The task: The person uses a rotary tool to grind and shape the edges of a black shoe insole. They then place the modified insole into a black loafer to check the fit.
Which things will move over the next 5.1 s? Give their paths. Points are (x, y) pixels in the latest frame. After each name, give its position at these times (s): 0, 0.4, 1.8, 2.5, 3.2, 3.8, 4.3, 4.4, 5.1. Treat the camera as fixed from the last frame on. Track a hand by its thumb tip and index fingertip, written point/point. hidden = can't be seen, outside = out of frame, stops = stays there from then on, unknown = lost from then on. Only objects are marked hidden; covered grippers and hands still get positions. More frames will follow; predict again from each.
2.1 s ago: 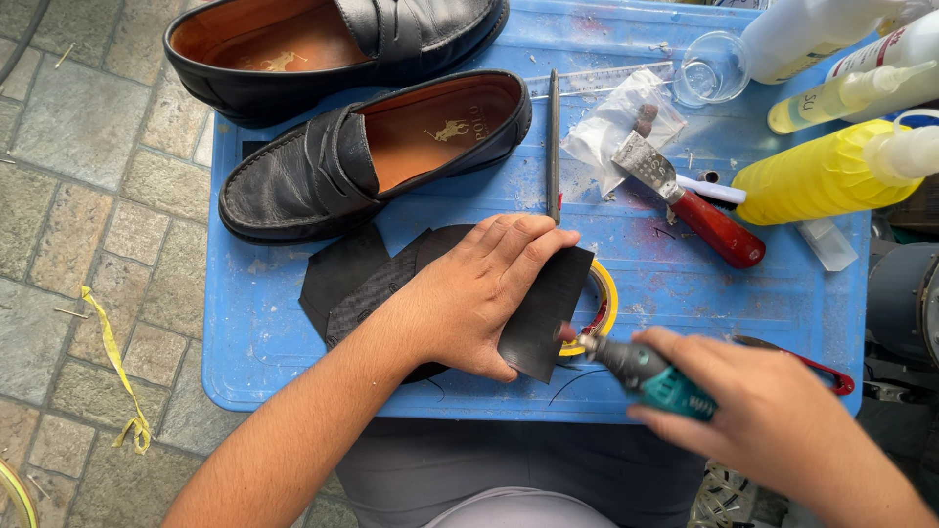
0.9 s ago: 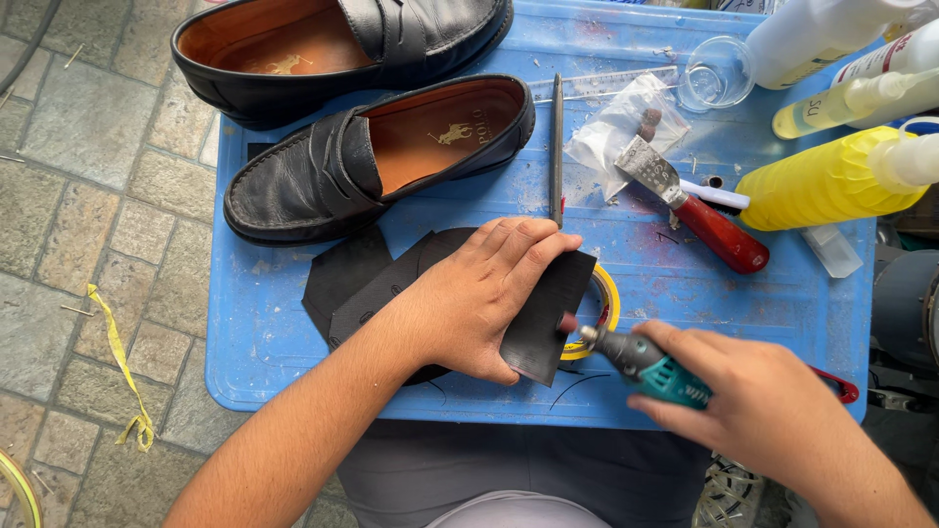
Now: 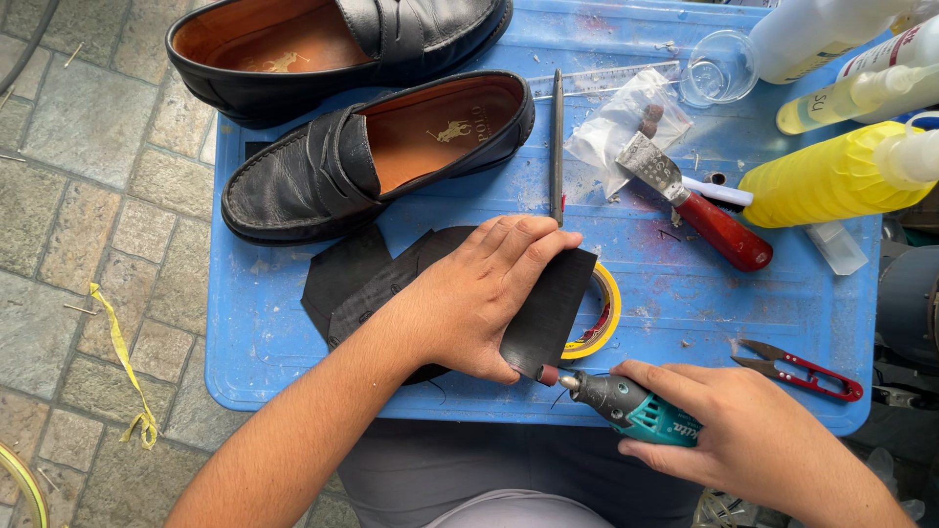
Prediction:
teal and black rotary tool: (638, 411) (643, 399) (644, 409) (674, 332) (678, 373) (712, 333) (724, 327) (718, 328) (701, 322)
black shoe insole: (534, 308) (535, 309) (534, 310) (534, 311) (531, 305) (552, 305) (562, 307) (556, 308) (541, 324)
left hand: (526, 376)/(572, 232) (526, 379)/(572, 232) (535, 381)/(574, 237) (513, 377)/(576, 232) (514, 394)/(571, 221) (579, 416)/(588, 222) (575, 397)/(598, 232) (568, 408)/(590, 236) (573, 284)/(592, 251)
right hand: (629, 451)/(620, 366) (635, 446)/(628, 362) (635, 456)/(627, 371) (659, 371)/(664, 290) (651, 412)/(671, 323) (683, 374)/(714, 299) (695, 366)/(720, 291) (696, 366)/(713, 289) (682, 360)/(687, 280)

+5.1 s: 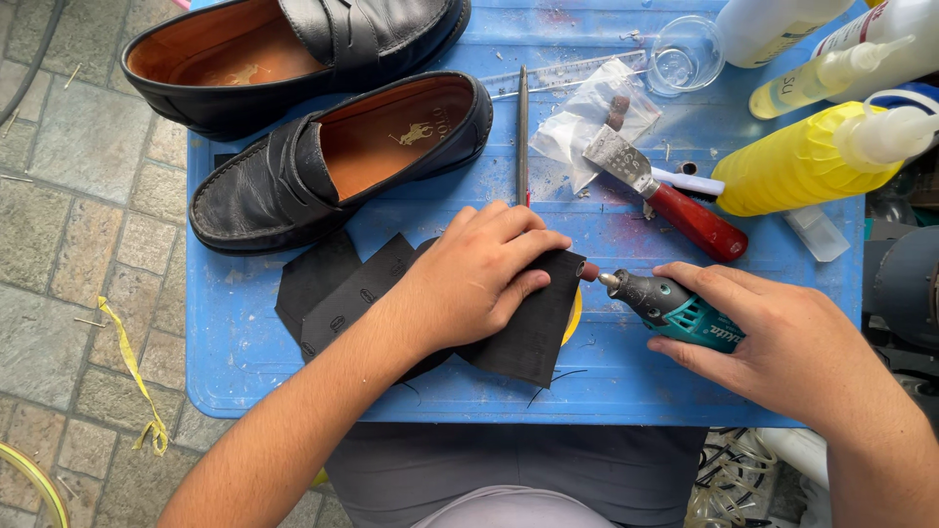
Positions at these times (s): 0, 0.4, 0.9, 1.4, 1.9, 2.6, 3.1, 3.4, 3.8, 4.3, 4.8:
teal and black rotary tool: (678, 312) (667, 310) (655, 326) (697, 351) (709, 370) (668, 320) (645, 272) (646, 271) (625, 320) (638, 292) (648, 353)
black shoe insole: (514, 320) (510, 318) (510, 320) (480, 337) (479, 367) (488, 322) (492, 298) (494, 297) (493, 292) stops
left hand: (544, 279)/(561, 244) (548, 263)/(549, 249) (548, 262)/(546, 250) (534, 262)/(522, 246) (541, 296)/(496, 279) (535, 250)/(528, 252) (540, 225)/(533, 229) (538, 224)/(532, 227) (533, 219)/(530, 220) (534, 217)/(528, 217) (542, 257)/(524, 197)
right hand: (660, 351)/(663, 270) (653, 348)/(659, 270) (650, 359)/(650, 285) (674, 390)/(679, 303) (682, 414)/(689, 326) (654, 357)/(653, 275) (625, 309)/(639, 238) (631, 305)/(636, 232) (624, 349)/(616, 282) (632, 324)/(638, 256) (626, 387)/(626, 314)

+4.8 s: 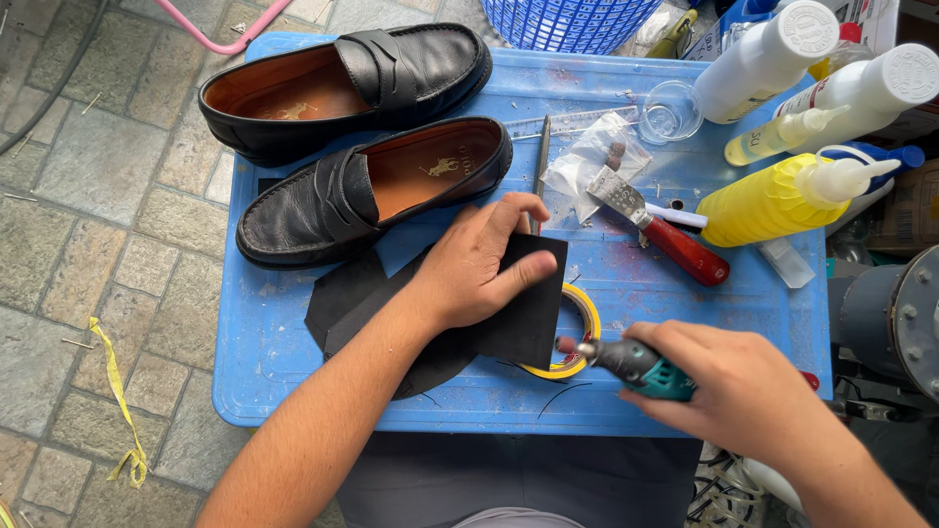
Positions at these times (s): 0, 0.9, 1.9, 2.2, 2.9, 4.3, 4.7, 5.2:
teal and black rotary tool: (646, 368) (652, 315) (641, 331) (647, 316) (642, 322) (643, 330) (642, 342) (638, 368)
black shoe insole: (508, 307) (510, 296) (510, 292) (511, 301) (510, 294) (515, 283) (518, 279) (519, 275)
left hand: (553, 279)/(535, 226) (495, 358)/(552, 254) (495, 352)/(546, 253) (490, 359)/(550, 266) (489, 351)/(547, 257) (513, 339)/(545, 235) (518, 335)/(540, 226) (520, 333)/(537, 225)
right hand: (627, 400)/(625, 333) (634, 348)/(641, 275) (622, 361)/(622, 292) (628, 348)/(635, 282) (626, 355)/(627, 286) (622, 361)/(627, 291) (617, 375)/(625, 299) (623, 404)/(619, 326)

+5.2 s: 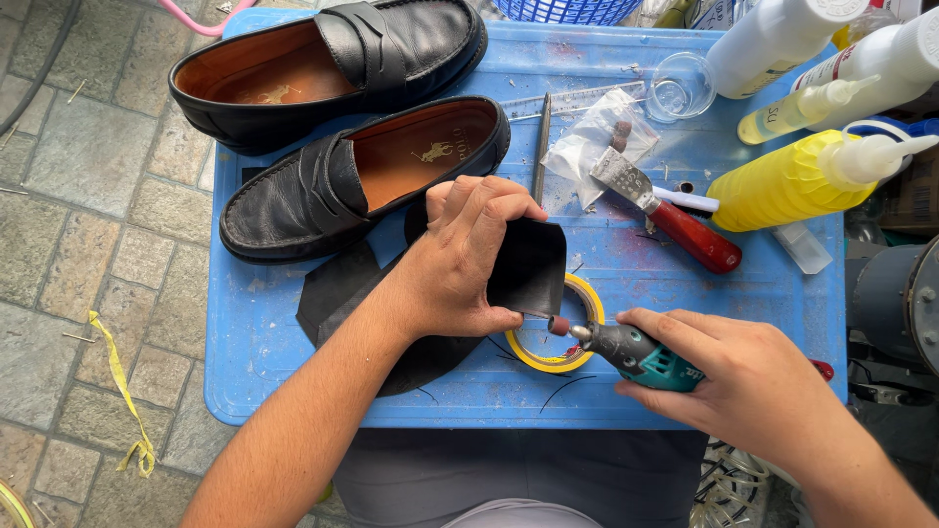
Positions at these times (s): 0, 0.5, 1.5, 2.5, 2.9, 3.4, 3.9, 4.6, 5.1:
teal and black rotary tool: (644, 358) (646, 325) (659, 320) (655, 320) (647, 336) (650, 341) (646, 328) (648, 330) (643, 340)
black shoe insole: (518, 264) (517, 264) (510, 315) (514, 305) (514, 297) (517, 294) (514, 291) stops
left hand: (521, 324)/(536, 211) (519, 321)/(531, 212) (487, 376)/(552, 266) (489, 369)/(553, 254) (495, 359)/(549, 247) (503, 354)/(554, 246) (501, 350)/(548, 242) (516, 338)/(546, 235) (512, 327)/(538, 240)
right hand: (628, 395)/(624, 315) (625, 362)/(633, 288) (648, 349)/(649, 277) (647, 348)/(644, 277) (635, 366)/(632, 294) (638, 373)/(633, 298) (632, 363)/(630, 287) (629, 364)/(633, 288) (621, 374)/(624, 296)

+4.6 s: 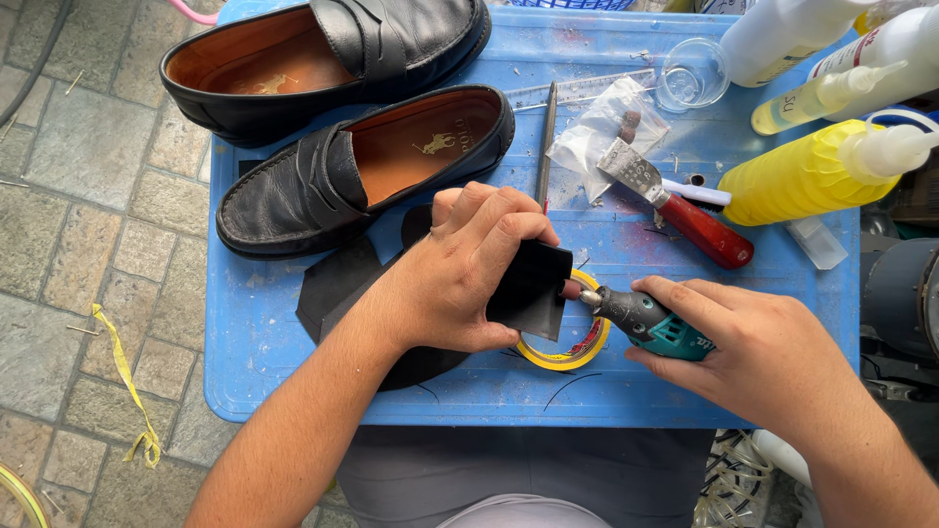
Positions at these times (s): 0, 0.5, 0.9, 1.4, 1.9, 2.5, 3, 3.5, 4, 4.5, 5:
teal and black rotary tool: (656, 326) (650, 336) (648, 342) (658, 353) (656, 338) (699, 371) (723, 398) (679, 354) (658, 320) (642, 326) (625, 351)
black shoe insole: (521, 282) (519, 279) (521, 276) (523, 272) (521, 266) (497, 255) (495, 298) (465, 313) (481, 323) stops
left hand: (520, 334)/(552, 230) (516, 323)/(543, 234) (521, 318)/(538, 229) (525, 317)/(539, 224) (524, 312)/(532, 217) (521, 303)/(478, 195) (507, 402)/(488, 224) (504, 229)/(506, 225) (543, 258)/(548, 261) (545, 262)/(547, 271) (547, 263)/(543, 271)
right hand: (635, 360)/(640, 283) (628, 371)/(631, 291) (633, 377)/(634, 300) (640, 394)/(636, 310) (634, 376)/(640, 296) (669, 419)/(669, 323) (692, 397)/(678, 336) (688, 334)/(639, 293) (630, 355)/(640, 279) (620, 366)/(619, 283) (611, 387)/(602, 307)

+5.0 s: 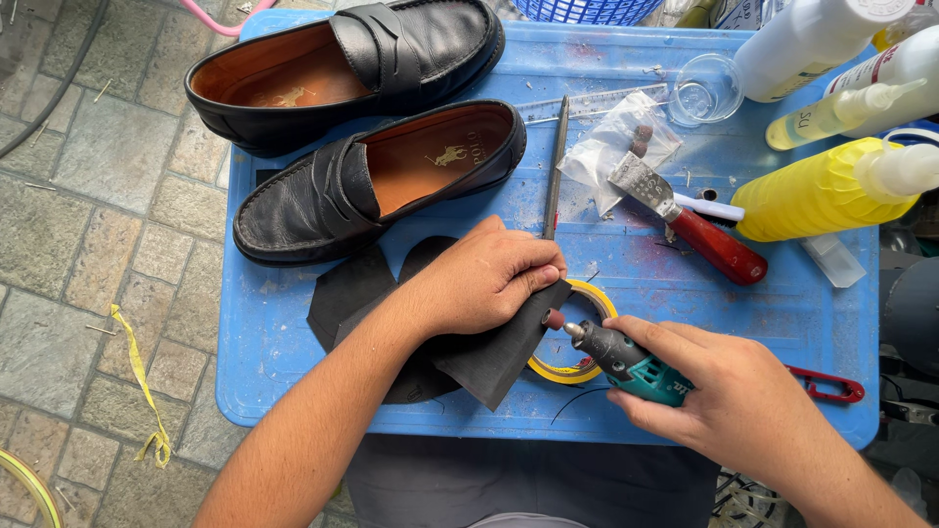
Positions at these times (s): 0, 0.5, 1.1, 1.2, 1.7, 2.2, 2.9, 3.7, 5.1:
teal and black rotary tool: (635, 365) (644, 345) (646, 343) (641, 357) (632, 374) (679, 363) (660, 339) (644, 337) (649, 398)
left hand: (558, 275)/(554, 283) (556, 279)/(556, 290) (555, 279)/(556, 290) (557, 280)/(555, 289) (558, 277)/(555, 282) (564, 279)/(553, 256) (535, 312)/(563, 282) (535, 311)/(553, 289) (524, 331)/(547, 270)
right hand: (621, 402)/(613, 321) (621, 382)/(624, 299) (627, 385)/(630, 305) (622, 394)/(622, 313) (616, 409)/(612, 327) (650, 404)/(653, 317) (652, 376)/(637, 293) (636, 374)/(618, 296) (644, 436)/(613, 350)

